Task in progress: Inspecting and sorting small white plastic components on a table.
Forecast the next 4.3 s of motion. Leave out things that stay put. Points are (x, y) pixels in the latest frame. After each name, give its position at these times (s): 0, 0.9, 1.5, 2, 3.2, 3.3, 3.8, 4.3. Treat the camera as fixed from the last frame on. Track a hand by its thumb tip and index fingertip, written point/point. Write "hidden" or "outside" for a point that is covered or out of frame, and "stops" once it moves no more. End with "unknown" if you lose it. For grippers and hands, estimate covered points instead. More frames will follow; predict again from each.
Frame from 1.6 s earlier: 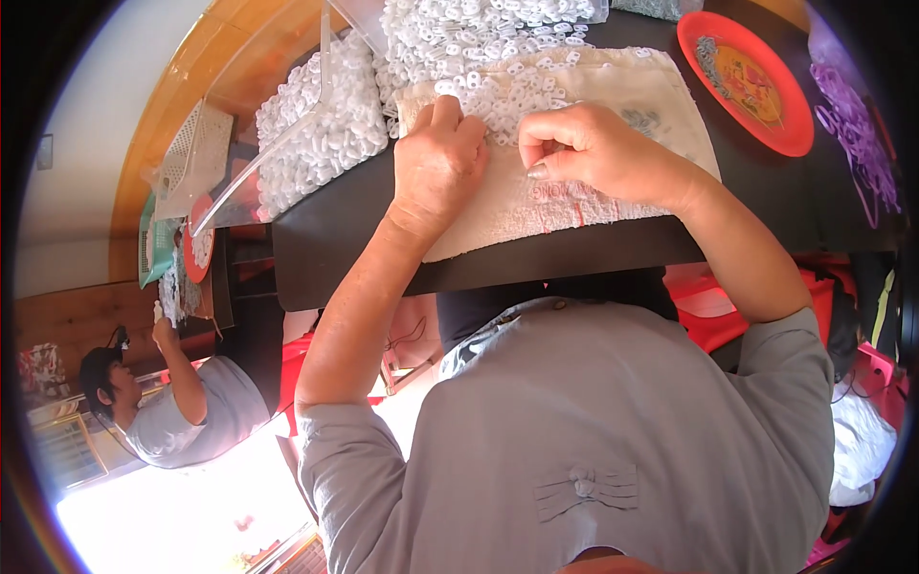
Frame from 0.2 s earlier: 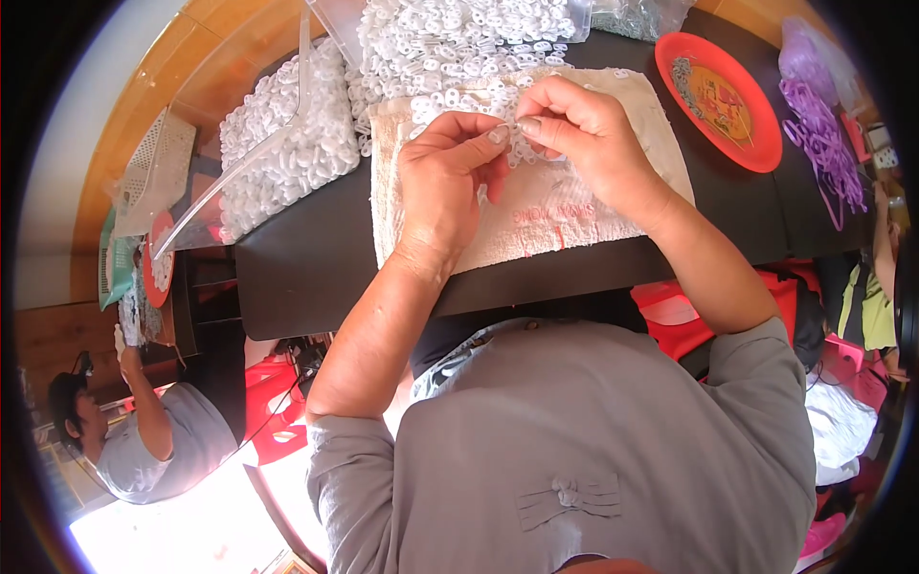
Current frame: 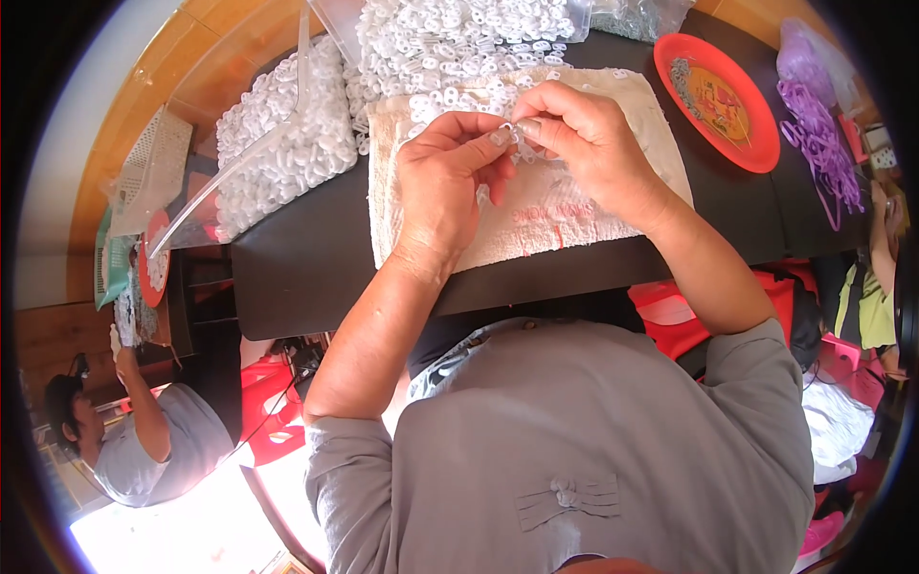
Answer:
left hand: (501, 131)/(502, 127) (501, 135)/(499, 131) (491, 133)/(487, 129) (501, 137)/(503, 137) (509, 136)/(511, 140) (514, 138)/(516, 142) (570, 196)/(570, 197) (576, 201)/(575, 201)
right hand: (528, 124)/(527, 123) (537, 130)/(532, 121) (532, 123)/(524, 118) (538, 129)/(533, 125) (531, 130)/(529, 129) (530, 119)/(530, 118) (435, 104)/(431, 95) (475, 108)/(468, 101)

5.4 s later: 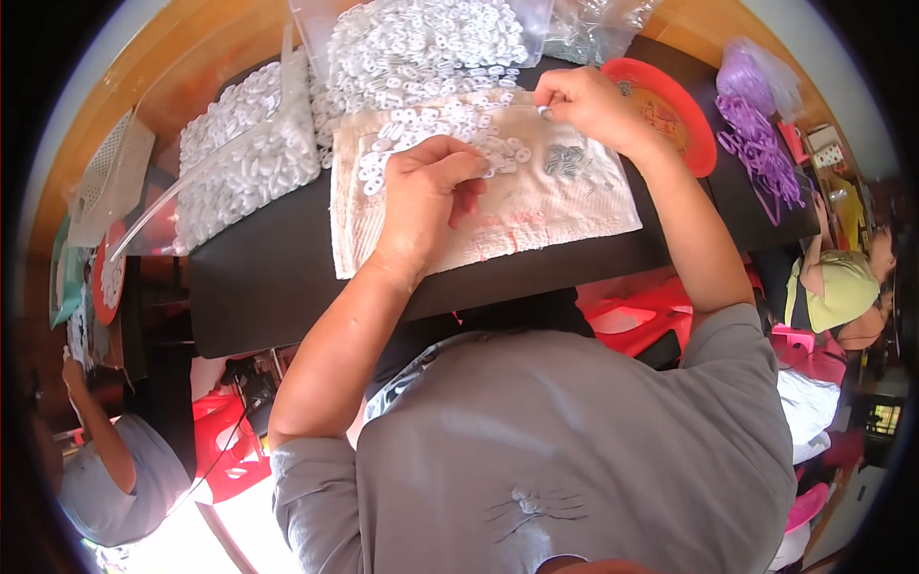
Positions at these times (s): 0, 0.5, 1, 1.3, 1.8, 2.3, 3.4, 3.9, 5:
white oval plastic shell: (543, 109) (542, 126) (543, 131) (547, 128) (545, 126) (498, 121) (491, 128) (482, 129) (475, 129)
left hand: (480, 161)/(483, 166) (468, 165)/(471, 167) (468, 158)/(466, 157) (465, 156)/(464, 157) (463, 150)/(464, 152) (452, 139)/(453, 142) (448, 137)/(451, 144) (456, 140)/(455, 147) (458, 140)/(460, 148)
right hand: (545, 111)/(543, 107) (561, 108)/(557, 105) (555, 127)/(547, 122) (560, 120)/(550, 119) (556, 122)/(563, 120) (511, 124)/(499, 114) (489, 125)/(479, 120) (492, 122)/(476, 115) (482, 125)/(476, 128)

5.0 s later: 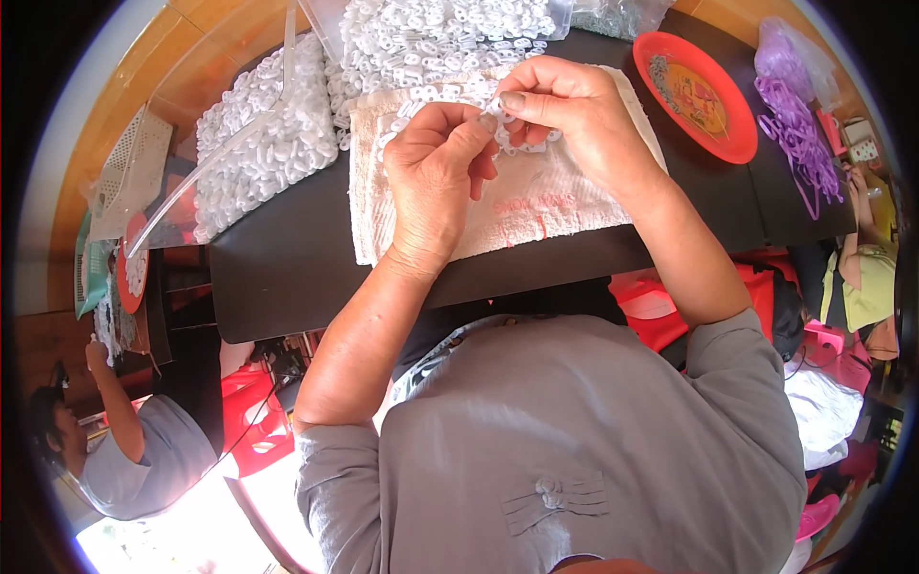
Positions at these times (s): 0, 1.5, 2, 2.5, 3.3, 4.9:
white oval plastic shell: (500, 106) (489, 114) hidden hidden (514, 127) (229, 57)
left hand: (481, 118)/(484, 126) (443, 98)/(458, 114) (366, 92)/(389, 98) (367, 90)/(397, 92) (521, 153)/(506, 116) (198, 39)/(172, 29)
right hand: (506, 102)/(501, 105) (500, 103)/(502, 120) (479, 188)/(485, 179) (489, 193)/(484, 186) (516, 117)/(530, 136) (565, 42)/(580, 81)

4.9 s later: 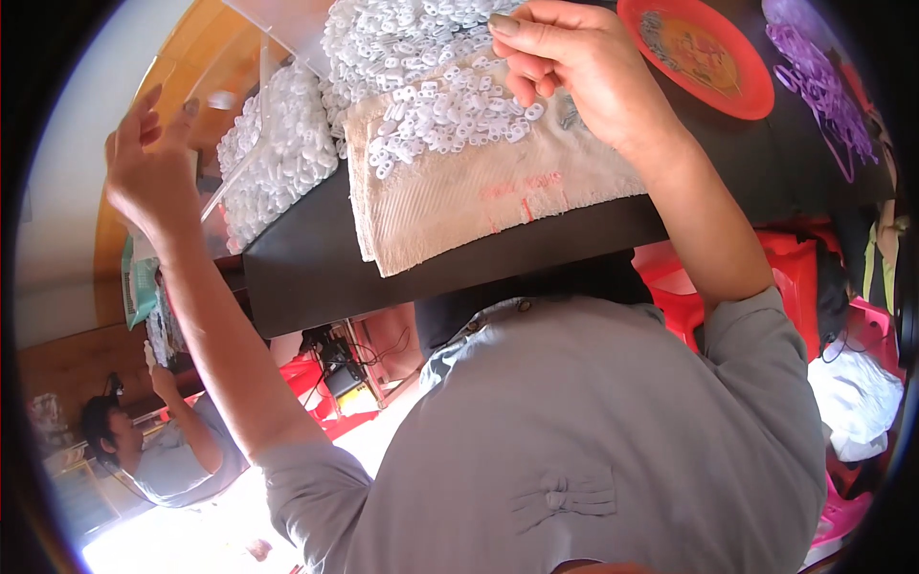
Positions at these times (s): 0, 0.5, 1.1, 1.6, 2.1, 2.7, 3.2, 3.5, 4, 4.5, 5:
small white plastic clip: hidden hidden hidden hidden hidden (481, 89) (469, 91) (460, 92) (466, 94) stops
left hand: (187, 94)/(163, 91) (520, 161)/(515, 153) (463, 95)/(476, 106) (525, 143)/(513, 133) (493, 107)/(493, 105) (479, 93)/(479, 86) (471, 96)/(473, 98) (458, 95)/(460, 96) (462, 102)/(464, 96) stops
right hand: (508, 20)/(531, 55) (513, 15)/(528, 56) (489, 101)/(470, 91) (504, 41)/(505, 44) (505, 47)/(507, 55) (492, 73)/(489, 80) (488, 87)/(480, 88) (497, 84)/(495, 85) (497, 87)/(496, 83) (498, 92)/(495, 87) (488, 90)/(484, 93)

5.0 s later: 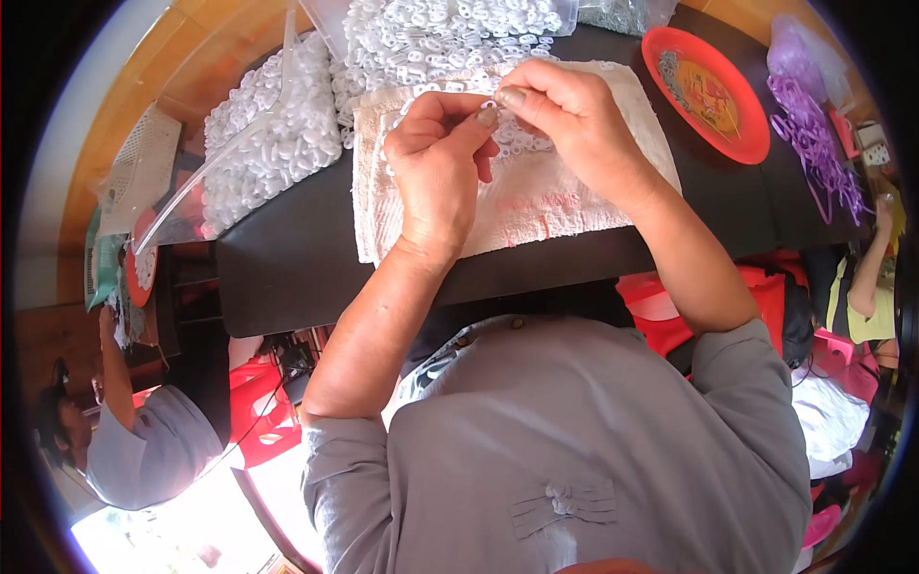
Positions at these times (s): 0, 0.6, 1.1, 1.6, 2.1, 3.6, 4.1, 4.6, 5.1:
small white plastic clip: (488, 106) (498, 108) (550, 132) (513, 277) (419, 213) (467, 106) (472, 108) (476, 113) hidden
white oval plastic shell: hidden hidden hidden hidden (393, 155) (486, 92) (481, 102) stops
left hand: (487, 115)/(484, 109) (494, 115)/(494, 116) (532, 129)/(534, 130) (507, 270)/(509, 270) (406, 211)/(415, 212) (462, 109)/(462, 112) (461, 111)/(464, 114) (466, 114)/(467, 117) (453, 107)/(459, 120)
right hand: (513, 103)/(509, 105) (522, 105)/(519, 105) (540, 56)/(533, 59) (413, 141)/(405, 141) (416, 147)/(405, 144) (500, 94)/(490, 81) (495, 97)/(480, 93) (493, 103)/(487, 109) (488, 101)/(485, 115)

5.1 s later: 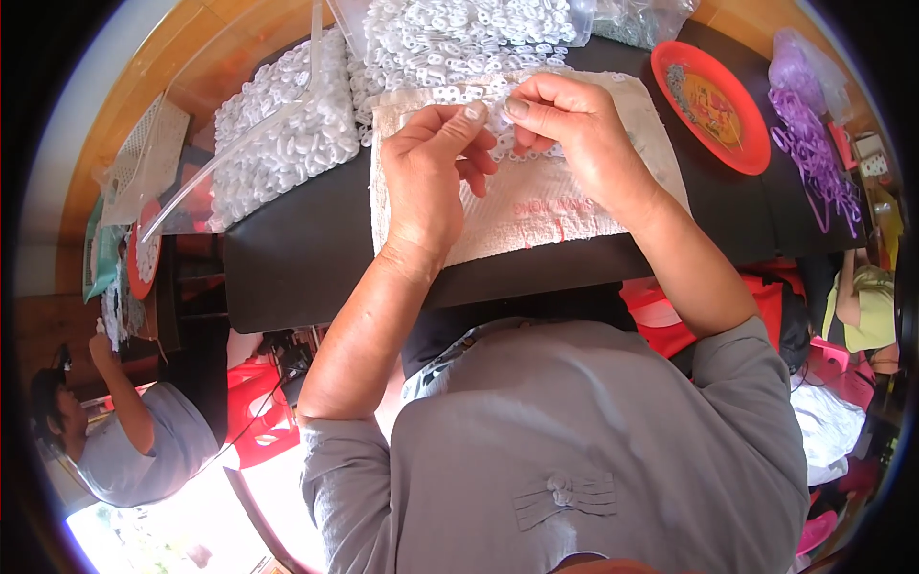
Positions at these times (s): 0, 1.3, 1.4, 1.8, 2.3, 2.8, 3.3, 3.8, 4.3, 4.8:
white oval plastic shell: (501, 112) hidden hidden hidden hidden (499, 189) (486, 159) (480, 161) (476, 171) hidden
left hand: (478, 110)/(482, 123) (473, 227)/(463, 222) (469, 213)/(460, 213) (464, 194)/(460, 196) (472, 189)/(468, 193) (444, 179)/(445, 183) (448, 181)/(452, 184) (463, 174)/(466, 178) (464, 182)/(462, 173) (458, 206)/(457, 197)
right hand: (512, 106)/(507, 119) (503, 174)/(511, 174) (506, 182)/(515, 179) (495, 175)/(489, 168) (488, 181)/(486, 178) (512, 178)/(517, 172) (491, 158)/(500, 161) (489, 157)/(489, 161) (485, 168)/(489, 174) (494, 191)/(488, 185)

